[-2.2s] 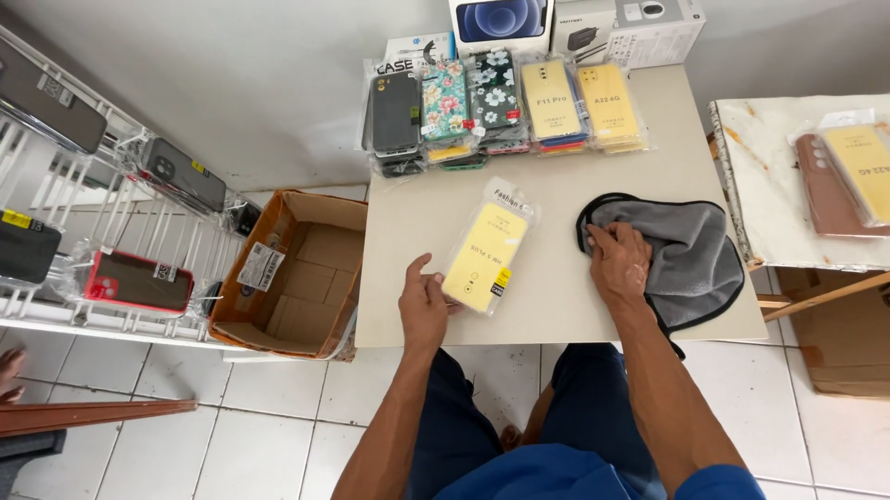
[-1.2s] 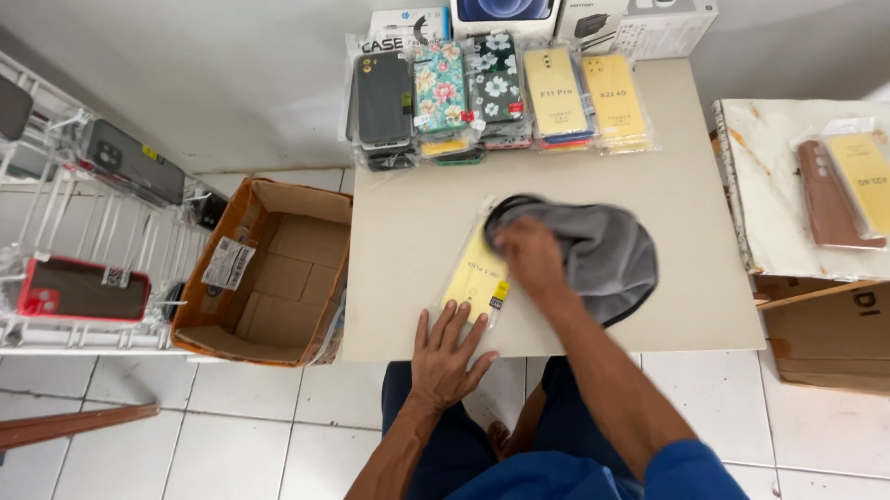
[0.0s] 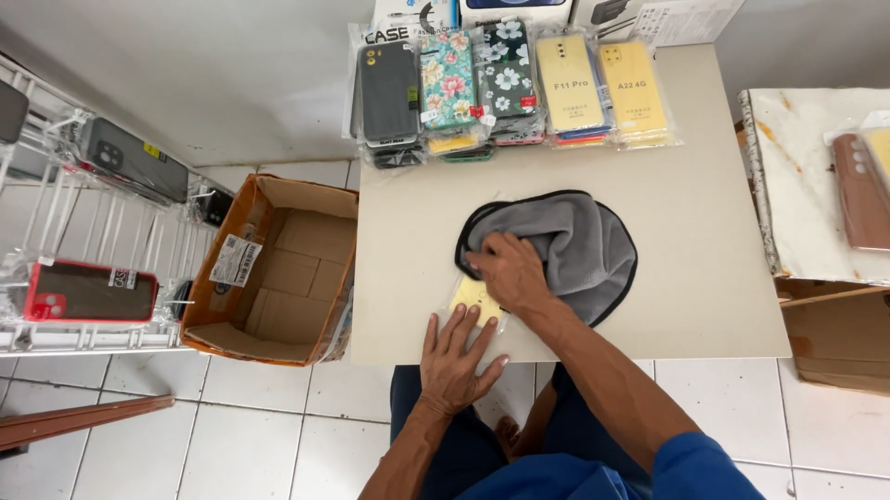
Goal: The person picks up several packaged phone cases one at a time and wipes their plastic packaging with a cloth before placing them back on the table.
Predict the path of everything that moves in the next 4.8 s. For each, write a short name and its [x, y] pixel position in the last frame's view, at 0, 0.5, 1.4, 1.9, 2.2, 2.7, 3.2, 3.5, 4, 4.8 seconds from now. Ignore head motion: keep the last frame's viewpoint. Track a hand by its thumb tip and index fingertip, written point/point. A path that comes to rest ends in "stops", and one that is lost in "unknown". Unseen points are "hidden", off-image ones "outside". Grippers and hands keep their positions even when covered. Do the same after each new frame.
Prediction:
packaged clear phone case with yellow insert: [484, 275] [492, 252] [487, 265] [486, 262] [479, 258] [483, 259] [477, 266] [489, 266] [505, 249] [518, 252]
gray cloth with black trim: [560, 253] [563, 277] [593, 270] [564, 275] [545, 278] [555, 292] [588, 266] [614, 254] [730, 280] [681, 274]
left hand: [508, 353]/[494, 321] [506, 354]/[488, 321] [504, 354]/[486, 322] [502, 351]/[484, 319] [503, 354]/[484, 321] [501, 356]/[483, 322] [498, 354]/[483, 321] [511, 341]/[488, 320] [511, 308]/[497, 289] [515, 333]/[500, 302]
right hand: [484, 262]/[468, 260] [490, 313]/[484, 315] [508, 269]/[508, 269] [487, 277]/[483, 274] [472, 273]/[463, 274] [490, 293]/[475, 288] [521, 251]/[516, 249] [543, 234]/[532, 227] [652, 229]/[656, 223] [595, 208]/[601, 201]

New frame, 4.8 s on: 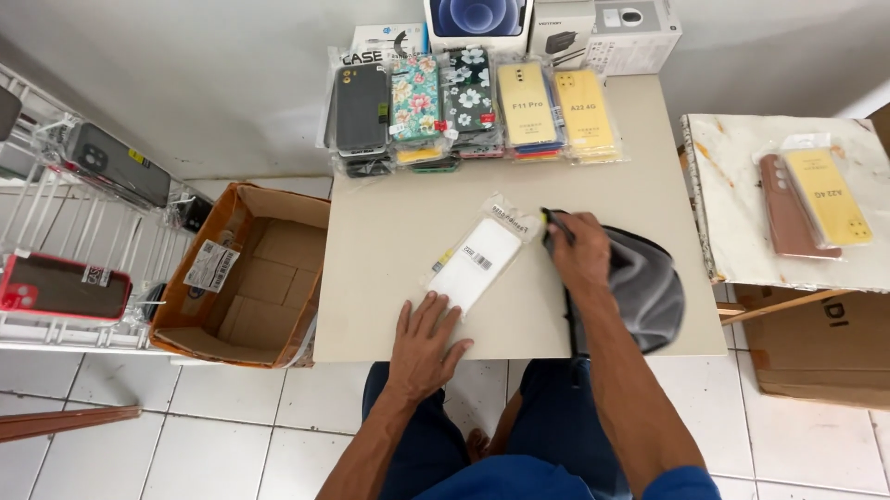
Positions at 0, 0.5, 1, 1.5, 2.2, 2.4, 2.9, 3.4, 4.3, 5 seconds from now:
packaged clear phone case with yellow insert: [476, 261] [473, 264] [474, 260] [483, 267] [489, 309] [476, 365] [480, 440] [479, 427] [479, 416] [465, 400]
gray cloth with black trim: [626, 285] [576, 254] [608, 249] [630, 241] stops
left hand: [471, 338]/[458, 308] [474, 344]/[460, 311] [471, 338]/[458, 311] [483, 373]/[471, 324] [457, 325]/[442, 305] [448, 320]/[435, 287] [460, 381]/[464, 376] [433, 365]/[460, 381] [456, 378]/[445, 363] [458, 376]/[444, 388]
right hand: [551, 224]/[555, 217] [511, 204]/[500, 201] [553, 220]/[532, 208] [495, 257]/[522, 267] [490, 321]/[502, 303] [479, 371]/[493, 351] [501, 381]/[498, 389] [526, 368]/[507, 366] [511, 374]/[506, 377] [484, 399]/[486, 385]

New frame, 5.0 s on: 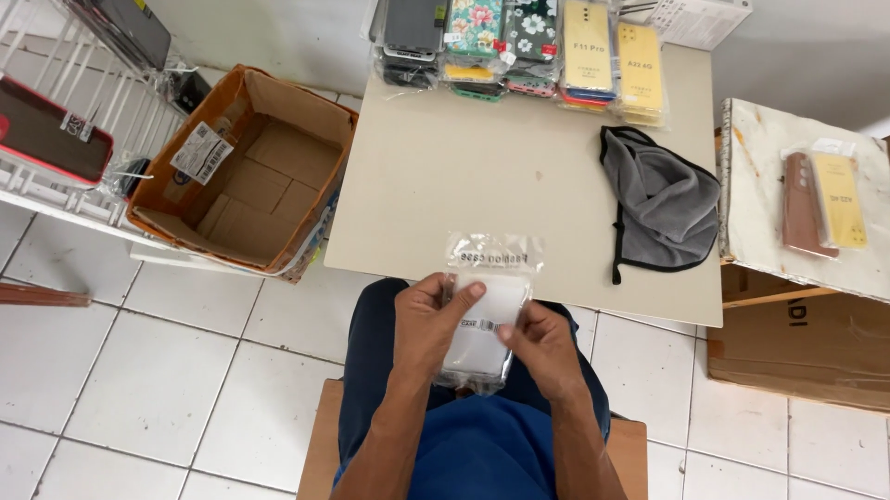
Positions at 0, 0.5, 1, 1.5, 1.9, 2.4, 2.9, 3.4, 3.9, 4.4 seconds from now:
packaged clear phone case with yellow insert: [485, 317] [514, 284] [487, 240] [477, 234] [467, 238] [475, 250] [483, 245] [484, 239] [494, 233] [503, 231]
left hand: [486, 290]/[469, 301] [483, 308]/[481, 294] [462, 288]/[458, 277] [455, 284]/[449, 271] [443, 281]/[443, 274] [443, 283]/[455, 273] [466, 287]/[454, 276] [466, 287]/[455, 285] [474, 290]/[465, 294] [467, 298]/[474, 285]
right hand: [503, 320]/[504, 308] [516, 294]/[514, 290] [481, 324]/[486, 292] [493, 326]/[498, 284] [485, 334]/[488, 299] [498, 308]/[499, 311] [494, 305]/[491, 311] [525, 293]/[515, 281] [512, 298]/[519, 286] [521, 298]/[528, 288]

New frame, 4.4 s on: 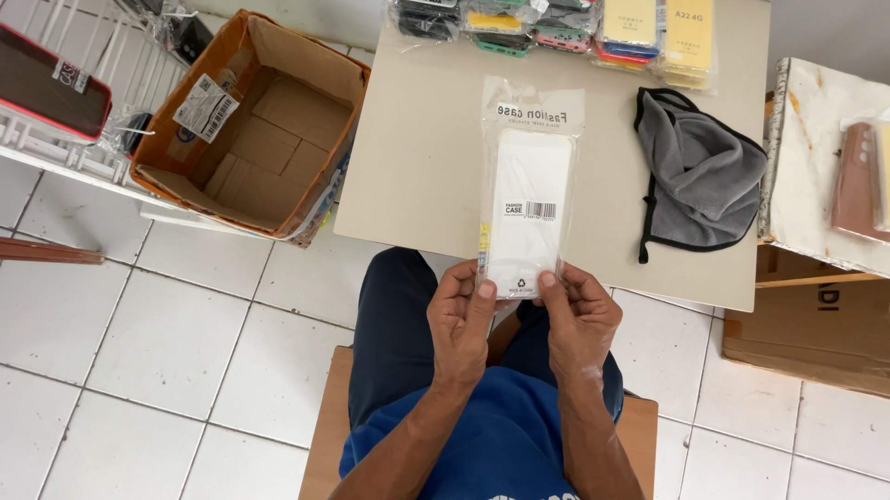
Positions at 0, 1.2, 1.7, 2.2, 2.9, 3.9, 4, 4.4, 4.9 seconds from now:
packaged clear phone case with yellow insert: [527, 203] [514, 203] [512, 204] [569, 204] [554, 210] [531, 208] [533, 205] [528, 185] [526, 181]
left hand: [486, 276]/[494, 262] [496, 265]/[510, 283] [473, 260]/[521, 288] [485, 289]/[556, 325] [480, 306]/[504, 278] [492, 253]/[507, 246] [493, 235]/[506, 239] [510, 218]/[474, 181] [506, 247]/[506, 245]
right hand: [542, 276]/[550, 265] [524, 274]/[530, 257] [546, 272]/[536, 264] [605, 331]/[604, 302] [624, 407]/[667, 292] [542, 304]/[549, 276] [539, 294]/[544, 272] [542, 248]/[537, 245] [539, 245]/[534, 230]

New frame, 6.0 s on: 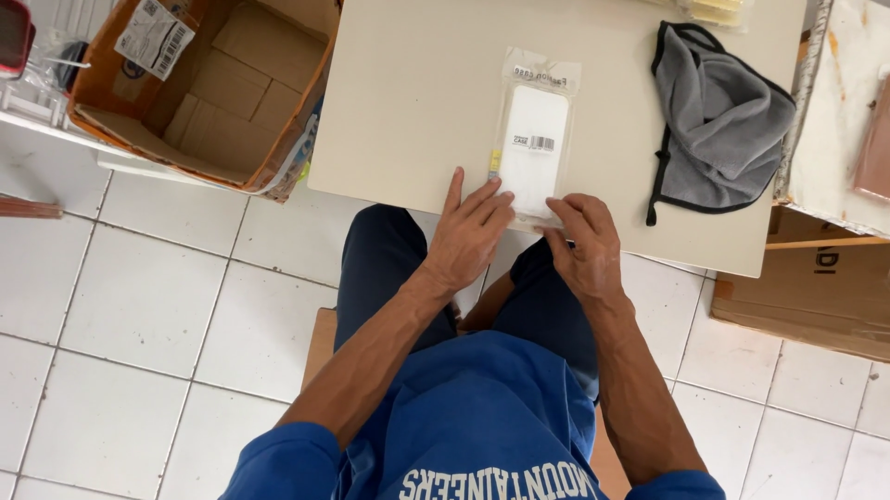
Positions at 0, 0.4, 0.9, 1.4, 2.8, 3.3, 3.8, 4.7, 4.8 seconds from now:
left hand: [508, 216]/[511, 214] [512, 210]/[503, 201] [504, 193]/[507, 192] [501, 185]/[485, 143] [543, 261]/[531, 199] [536, 258]/[529, 195] [499, 236]/[529, 193] [501, 225]/[531, 189] [502, 220]/[531, 187]
right hand: [546, 220]/[549, 206] [548, 207]/[546, 206] [558, 200]/[556, 209] [552, 201]/[554, 210] [506, 256]/[528, 204] [549, 248]/[563, 184] [512, 238]/[525, 194] [529, 237]/[531, 194] [528, 236]/[532, 191]

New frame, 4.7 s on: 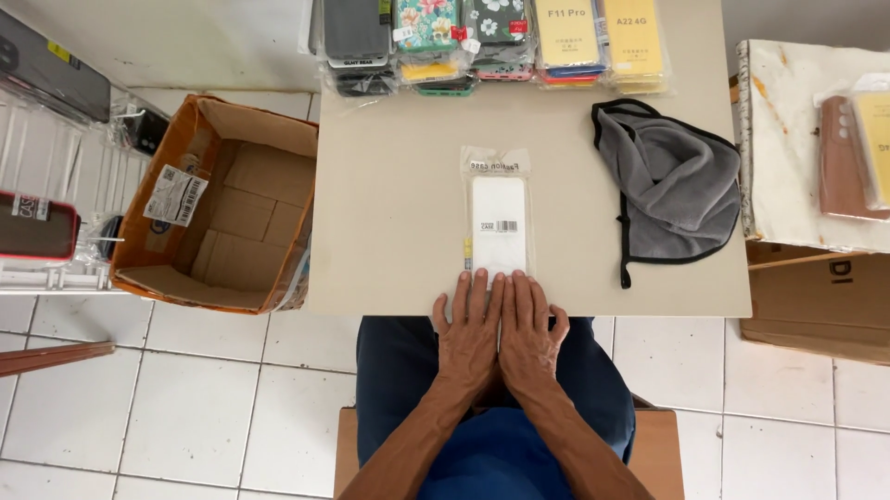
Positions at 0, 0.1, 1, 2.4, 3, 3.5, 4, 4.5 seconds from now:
packaged clear phone case with yellow insert: [498, 222] [498, 222] [490, 232] [523, 252] [533, 239] [514, 239] [636, 47] [617, 44]
left hand: [486, 310]/[503, 277] [486, 305]/[502, 274] [470, 298]/[502, 280] [482, 329]/[477, 324] [472, 302]/[475, 285] [505, 183]/[508, 193] [547, 140]/[542, 112] [595, 145]/[593, 95]
right hand: [514, 316]/[505, 279] [514, 314]/[506, 276] [572, 401]/[609, 364] [537, 304]/[539, 261] [540, 304]/[567, 255] [556, 286]/[549, 250] [654, 99]/[668, 83] [638, 69]/[652, 47]

